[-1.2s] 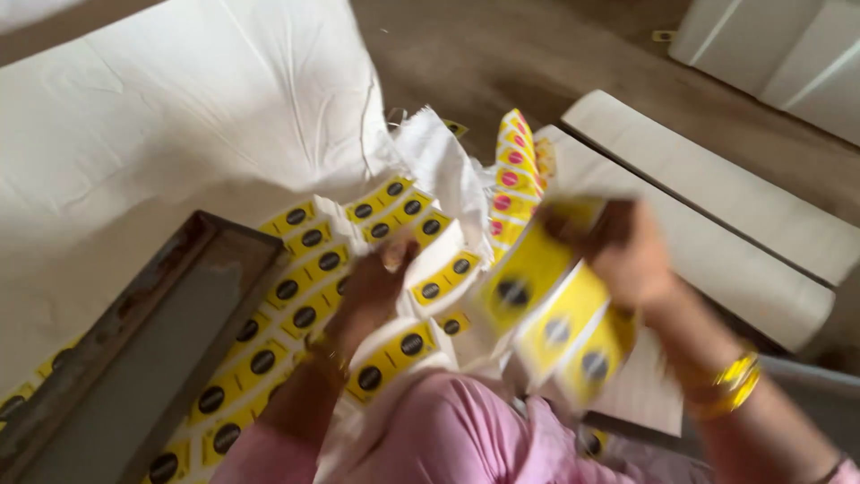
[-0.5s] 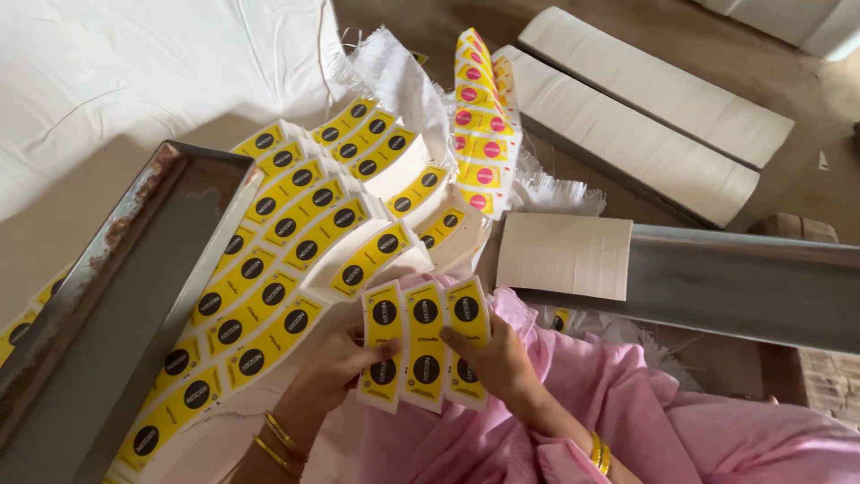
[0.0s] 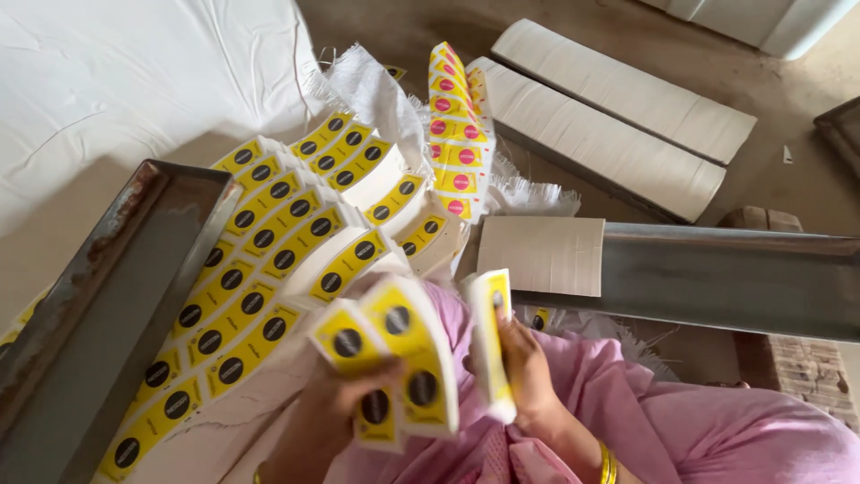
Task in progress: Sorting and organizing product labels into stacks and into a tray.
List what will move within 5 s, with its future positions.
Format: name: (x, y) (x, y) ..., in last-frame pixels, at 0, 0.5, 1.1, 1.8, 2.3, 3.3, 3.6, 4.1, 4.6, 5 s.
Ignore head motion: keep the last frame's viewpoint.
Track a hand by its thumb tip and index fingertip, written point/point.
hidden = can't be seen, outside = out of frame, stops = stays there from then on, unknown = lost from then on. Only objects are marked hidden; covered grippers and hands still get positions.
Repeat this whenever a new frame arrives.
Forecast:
bundle of yellow labels with black circles: (410, 360) (479, 341) (405, 336) (442, 345) (405, 362) (421, 335) (410, 345) (397, 353) (442, 323) (639, 244)
left hand: (401, 362)/(401, 345) (473, 337)/(459, 328) (391, 310)/(386, 310) (396, 355)/(375, 301) (352, 368)/(357, 336) (380, 297)/(377, 285) (379, 305)/(374, 284) (311, 361)/(334, 315) (395, 322)/(423, 283) (570, 236)/(590, 192)
right hand: (489, 317)/(470, 317) (469, 343)/(474, 333) (513, 329)/(489, 328) (445, 372)/(445, 312) (435, 369)/(418, 323) (490, 289)/(423, 280) (391, 372)/(407, 296) (411, 375)/(408, 319) (447, 351)/(448, 299) (631, 257)/(662, 252)

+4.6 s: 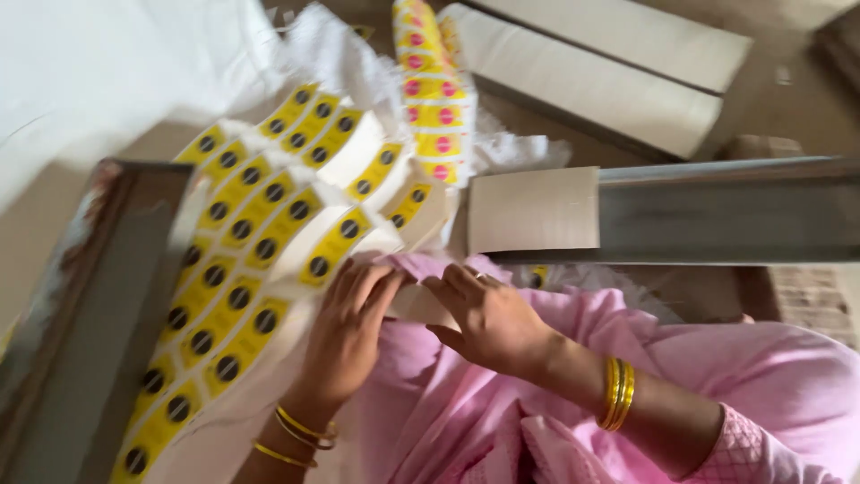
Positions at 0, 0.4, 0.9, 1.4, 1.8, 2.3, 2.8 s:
bundle of yellow labels with black circles: (421, 304) (620, 195) (584, 214) hidden hidden hidden hidden
left hand: (371, 309)/(395, 266) (544, 197)/(560, 148) (590, 254)/(586, 203) (600, 260)/(610, 202) (610, 255)/(630, 207) (592, 256)/(611, 198) (610, 240)/(616, 193)
right hand: (430, 332)/(424, 279) (612, 209)/(643, 200) (618, 189)/(606, 206) (615, 185)/(602, 203) (628, 186)/(601, 199) (630, 184)/(607, 195) (625, 189)/(606, 195)

